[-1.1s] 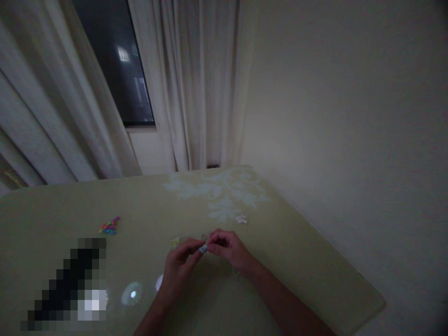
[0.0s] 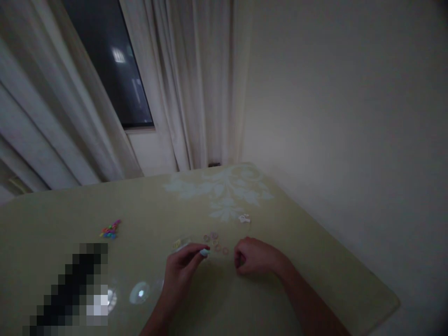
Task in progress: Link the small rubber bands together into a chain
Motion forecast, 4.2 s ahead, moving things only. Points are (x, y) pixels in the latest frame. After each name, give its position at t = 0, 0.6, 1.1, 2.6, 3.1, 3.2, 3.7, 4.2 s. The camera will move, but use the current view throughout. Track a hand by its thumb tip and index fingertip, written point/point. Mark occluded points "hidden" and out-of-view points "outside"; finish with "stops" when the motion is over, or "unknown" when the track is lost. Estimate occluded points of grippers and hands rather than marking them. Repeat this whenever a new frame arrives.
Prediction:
bunch of light blue rubber bands: (204, 253) (211, 260) (212, 259) hidden hidden hidden hidden hidden
light blue rubber band: (238, 272) (220, 259) (215, 257) hidden hidden hidden hidden hidden
left hand: (206, 252)/(207, 251) (212, 258)/(215, 256) (211, 258)/(215, 256) (167, 258)/(182, 255) (196, 258)/(209, 252) (197, 258)/(209, 254) (195, 246)/(200, 242) (198, 245)/(196, 245)
right hand: (242, 270)/(237, 272) (221, 258)/(222, 258) (213, 257)/(216, 258) (223, 244)/(221, 246) (217, 244)/(215, 245) (218, 242)/(215, 242) (209, 258)/(209, 257) (211, 264)/(212, 260)

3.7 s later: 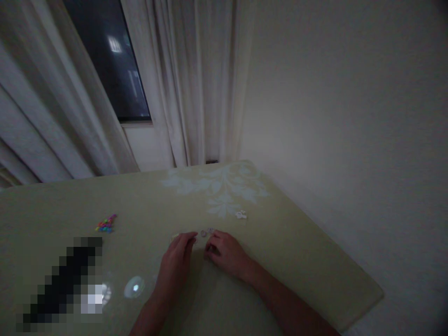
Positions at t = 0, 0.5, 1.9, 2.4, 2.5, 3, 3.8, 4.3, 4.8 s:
bunch of pale pink rubber bands: hidden (194, 240) (193, 243) (169, 234) (175, 236) (196, 246) (186, 239) (190, 241) (201, 248)
left hand: (192, 241)/(197, 238) (196, 240)/(194, 240) (196, 240)/(197, 235) (172, 231)/(164, 235) (176, 232)/(169, 237) (200, 244)/(197, 242) (189, 235)/(187, 229) (192, 235)/(188, 236) (204, 245)/(200, 247)
right hand: (206, 253)/(206, 251) (207, 258)/(208, 255) (212, 241)/(211, 241) (211, 244)/(212, 243) (212, 244)/(213, 244) (215, 231)/(218, 236) (212, 240)/(204, 235) (213, 235)/(212, 237) (208, 240)/(209, 245)

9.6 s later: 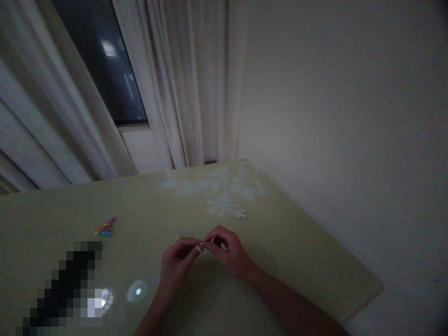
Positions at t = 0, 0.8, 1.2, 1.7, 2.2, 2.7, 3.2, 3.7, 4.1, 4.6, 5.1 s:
right hand: (204, 244)/(204, 244) (207, 247)/(204, 246) (206, 247)/(204, 245) (208, 245)/(206, 243) (205, 243)/(204, 240) (210, 232)/(211, 237) (202, 247)/(203, 242) (204, 242)/(205, 241) (206, 241)/(205, 239) (207, 244)/(204, 241) (202, 246)/(204, 242)

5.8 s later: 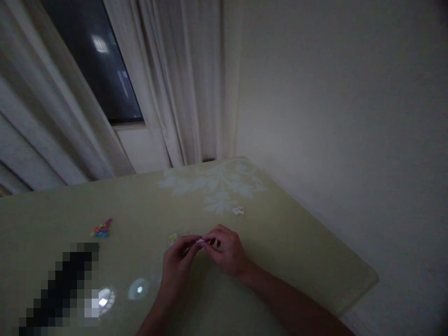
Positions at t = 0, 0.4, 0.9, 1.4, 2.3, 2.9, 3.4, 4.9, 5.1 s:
bunch of pale pink rubber bands: (200, 242) (198, 240) (196, 239) (196, 241) (202, 245) (201, 243) (204, 240) (186, 238) hidden
left hand: (201, 242)/(201, 240) (199, 241)/(198, 237) (197, 239)/(197, 235) (198, 240)/(198, 237) (203, 244)/(204, 242) (201, 245)/(203, 242) (200, 243)/(203, 239) (182, 251)/(180, 227) (182, 251)/(180, 227)
right hand: (201, 244)/(200, 241) (205, 235)/(205, 232) (217, 231)/(216, 230) (222, 228)/(222, 228) (216, 228)/(218, 232) (202, 246)/(204, 242) (205, 244)/(206, 242) (187, 242)/(187, 242) (188, 240)/(186, 245)

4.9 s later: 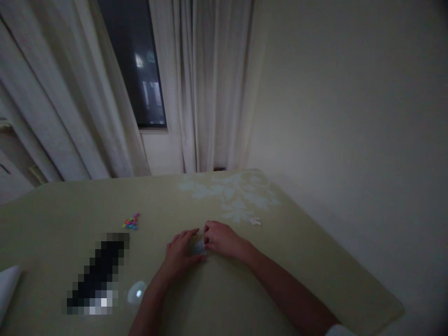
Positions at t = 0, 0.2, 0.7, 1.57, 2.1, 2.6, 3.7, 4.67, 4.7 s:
left hand: (200, 255)/(198, 231) (199, 255)/(198, 231) (213, 258)/(224, 248) (221, 257)/(225, 260) (222, 251)/(225, 247) (223, 251)/(223, 248) (226, 252)/(227, 251) stops
right hand: (205, 246)/(206, 247) (207, 245)/(205, 249) (237, 250)/(238, 247) (232, 251)/(232, 249) (228, 248)/(229, 247) (233, 242)/(233, 240) (228, 251)/(230, 250) stops

